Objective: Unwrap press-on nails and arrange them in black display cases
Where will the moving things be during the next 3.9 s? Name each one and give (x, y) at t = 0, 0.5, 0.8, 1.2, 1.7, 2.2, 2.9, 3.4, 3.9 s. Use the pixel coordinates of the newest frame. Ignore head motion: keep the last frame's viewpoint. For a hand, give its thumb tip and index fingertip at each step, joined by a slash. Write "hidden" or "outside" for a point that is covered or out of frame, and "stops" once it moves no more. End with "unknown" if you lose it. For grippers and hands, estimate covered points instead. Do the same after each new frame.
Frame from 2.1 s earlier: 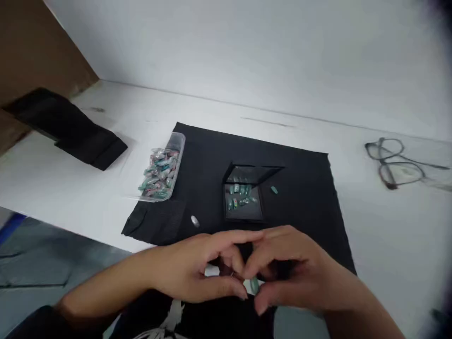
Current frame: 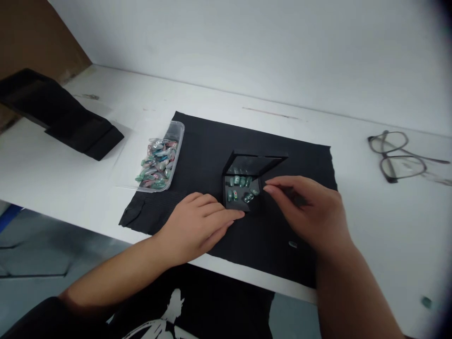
left hand: (227, 221)/(242, 214) (235, 230)/(249, 219) (241, 241)/(247, 236) (240, 240)/(247, 236) (240, 241)/(249, 237) (235, 241)/(248, 248) (241, 242)/(250, 241) stops
right hand: (268, 186)/(265, 185) (256, 182)/(255, 183) (254, 187)/(253, 186) (257, 186)/(256, 180) (257, 186)/(255, 178) (254, 184)/(254, 183) (254, 185)/(248, 178) (258, 184)/(256, 182) (269, 179)/(258, 193)

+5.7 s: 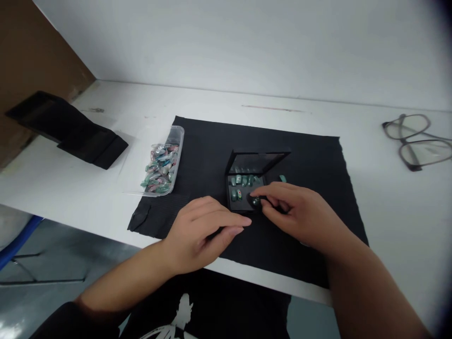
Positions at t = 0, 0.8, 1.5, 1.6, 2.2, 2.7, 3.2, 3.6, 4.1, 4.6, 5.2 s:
small green press-on nail: hidden hidden (258, 196) (259, 195) (238, 223) (258, 205) (274, 189) (270, 191) (271, 193) (262, 200) (257, 197)
left hand: (240, 227)/(249, 224) (237, 226)/(228, 233) (244, 233)/(243, 227) (244, 234)/(245, 223) (239, 222)/(236, 209) (241, 234)/(253, 213) (237, 225)/(249, 218) (238, 229)/(249, 224) (237, 229)/(249, 226) (238, 227)/(248, 224) (239, 230)/(249, 214)
right hand: (266, 202)/(252, 196) (256, 205)/(259, 202) (261, 197)/(260, 198) (264, 196)/(261, 197) (238, 225)/(236, 222) (244, 224)/(234, 224) (278, 190)/(272, 190) (270, 189)/(271, 195) (269, 192)/(275, 199) (262, 201)/(268, 210) (260, 196)/(265, 202)

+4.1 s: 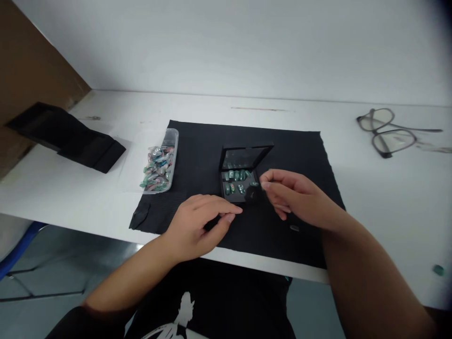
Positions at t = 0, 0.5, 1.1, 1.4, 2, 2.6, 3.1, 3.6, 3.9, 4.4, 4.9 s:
green press-on nail with white stars: (241, 188) (241, 188) (241, 188) (241, 188) (241, 188) (241, 188) (241, 188) (239, 191) (239, 191) (241, 192) (243, 200)
small green press-on nail: (260, 184) (254, 192) (249, 190) (248, 188) (244, 185) hidden hidden hidden hidden hidden hidden
left hand: (231, 217)/(241, 212) (232, 216)/(241, 212) (234, 219)/(241, 203) (234, 219)/(241, 205) (234, 219)/(242, 200) (232, 214)/(239, 206) (227, 210)/(234, 200) (229, 212)/(235, 194) (230, 212)/(237, 197) (229, 212)/(235, 198) (230, 213)/(236, 202)
right hand: (258, 182)/(264, 189) (253, 193)/(260, 200) (251, 189)/(257, 194) (251, 187)/(255, 189) (251, 188)/(242, 189) (252, 185)/(251, 186) (252, 185)/(249, 185) (243, 194)/(236, 187) (243, 194)/(238, 188) (245, 193)/(243, 194) (250, 197)/(242, 200)

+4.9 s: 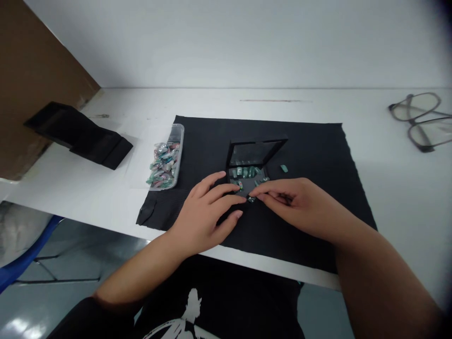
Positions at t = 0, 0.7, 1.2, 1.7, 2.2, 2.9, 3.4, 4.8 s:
green press-on nail with white stars: (251, 199) (254, 198) (253, 196) (254, 197) (306, 195) (383, 216) (312, 167) (247, 184)
left hand: (237, 212)/(244, 201) (241, 219)/(252, 199) (241, 218)/(251, 207) (244, 221)/(250, 206) (243, 223)/(255, 211) (245, 228)/(263, 218) (243, 228)/(254, 228) (236, 215)/(248, 214)
right hand: (259, 196)/(250, 199) (264, 199)/(256, 194) (257, 196)/(250, 196) (258, 195)/(250, 197) (296, 190)/(285, 186) (364, 202)/(352, 194) (310, 170)/(313, 155) (257, 186)/(254, 186)

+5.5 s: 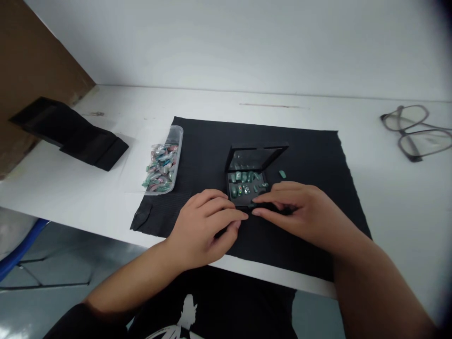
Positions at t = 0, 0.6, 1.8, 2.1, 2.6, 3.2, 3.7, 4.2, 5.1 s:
green press-on nail: (253, 202) (247, 206) (338, 209) (307, 238) (276, 252) (249, 264) (249, 261) (249, 261) (251, 251)
small green press-on nail: (253, 189) (253, 189) (253, 189) (253, 189) (253, 189) (253, 189) (250, 191) (321, 191) (424, 261)
left hand: (236, 220)/(247, 217) (237, 223)/(247, 221) (241, 227)/(251, 225) (248, 236)/(253, 213) (261, 291)/(255, 268) (258, 279)/(251, 272) (255, 277)/(251, 269) (253, 274)/(251, 269) (254, 261)/(252, 257)
right hand: (256, 209)/(253, 204) (252, 208)/(245, 205) (338, 209)/(323, 215) (303, 241)/(299, 242) (250, 284)/(255, 277) (258, 195)/(253, 187) (254, 191)/(248, 188) (317, 184)/(305, 193) (387, 247)/(401, 266)

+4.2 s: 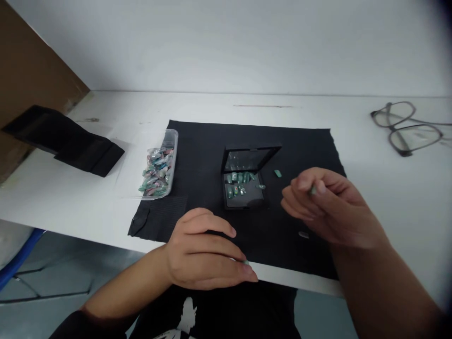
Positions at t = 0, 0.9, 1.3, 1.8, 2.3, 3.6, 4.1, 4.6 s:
green press-on nail: (246, 263) (248, 252) (248, 253) (198, 213) hidden hidden hidden hidden
small green press-on nail: (313, 190) (423, 255) (431, 235) hidden (352, 209) hidden (255, 231) (256, 221)
left hand: (252, 275)/(249, 271) (252, 262)/(250, 258) (253, 264)/(249, 259) (216, 201)/(216, 201) (201, 197)/(207, 190) (259, 242)/(259, 249) (240, 230)/(248, 246) (242, 224)/(250, 233)
right hand: (309, 184)/(298, 193) (376, 245)/(391, 262) (418, 232)/(396, 236) (404, 212)/(391, 215) (350, 208)/(335, 206) (259, 241)/(257, 253) (258, 232)/(246, 227) (255, 223)/(247, 211)

